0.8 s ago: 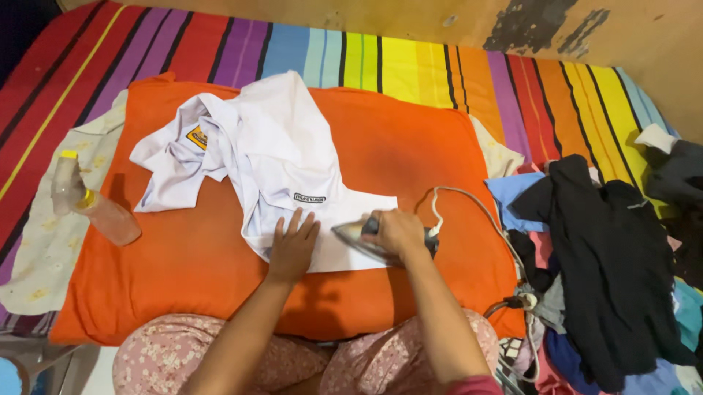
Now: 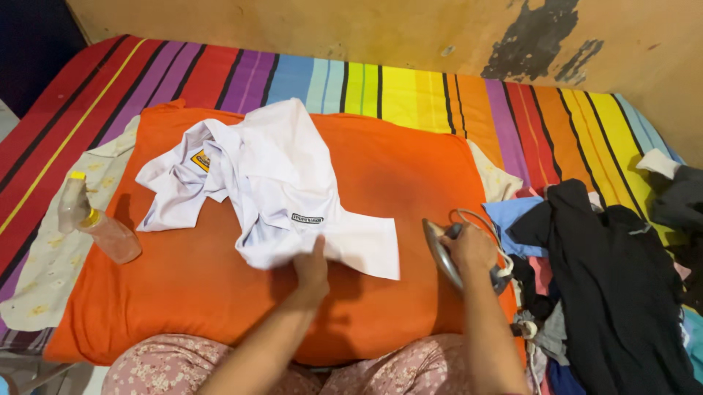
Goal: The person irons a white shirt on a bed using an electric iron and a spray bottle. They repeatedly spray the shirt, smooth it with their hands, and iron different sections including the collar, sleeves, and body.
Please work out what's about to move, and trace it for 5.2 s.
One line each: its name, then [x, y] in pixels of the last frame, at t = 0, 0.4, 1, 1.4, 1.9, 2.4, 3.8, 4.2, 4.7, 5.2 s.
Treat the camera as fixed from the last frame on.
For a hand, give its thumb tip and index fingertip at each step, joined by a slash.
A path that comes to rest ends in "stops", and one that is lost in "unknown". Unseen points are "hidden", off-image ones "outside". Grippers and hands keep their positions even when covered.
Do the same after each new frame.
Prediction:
white shirt: [269, 192] [271, 129] [275, 229] [255, 252] [232, 232] [288, 46] [307, 216] [296, 217] [299, 207] [296, 210]
electric iron: [464, 256] [483, 255] stops
left hand: [322, 234]/[317, 240] [254, 101]/[258, 75] [49, 125]/[89, 113] [65, 168]/[94, 151] [58, 154]/[75, 129] outside [177, 209]/[182, 206] [200, 225]/[193, 211] [194, 201]/[203, 183] [166, 277]/[153, 280]
right hand: [439, 238]/[459, 226] [345, 223]/[349, 218] [476, 220]/[467, 198] [451, 260]/[459, 233] [566, 199]/[560, 200] [567, 64]/[561, 72] [424, 203]/[431, 205] [405, 212]/[402, 200] [426, 206]/[433, 197] [441, 277]/[448, 286]

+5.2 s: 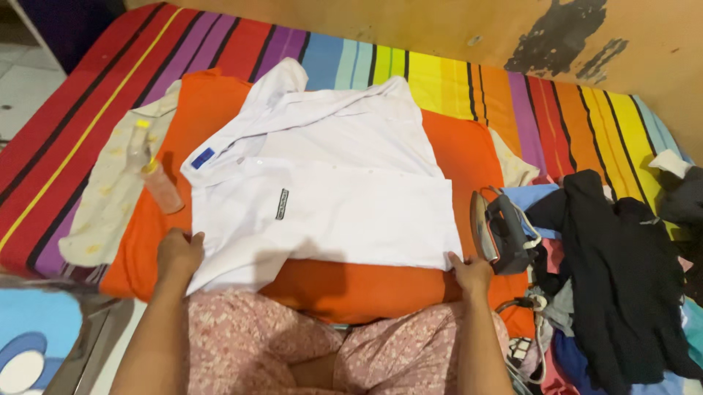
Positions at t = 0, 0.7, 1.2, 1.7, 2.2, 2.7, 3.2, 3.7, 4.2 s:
electric iron: [500, 232] [500, 232] [500, 232] [500, 232] [500, 232] [500, 232] [500, 232] [490, 238] [273, 236]
left hand: [200, 234]/[188, 237] [215, 228]/[204, 212] [260, 206]/[250, 191] [252, 172]/[256, 172] [201, 163]/[200, 158] [258, 164]/[261, 165] [286, 221]/[263, 188] [210, 237]/[194, 237] [198, 236]/[193, 247]
right hand: [454, 254]/[460, 263] [442, 243]/[448, 240] [424, 199]/[439, 192] [422, 187]/[420, 180] [392, 200]/[406, 186] [378, 204]/[392, 186] [423, 209]/[441, 194] [478, 212]/[500, 210] [253, 240]/[260, 212]

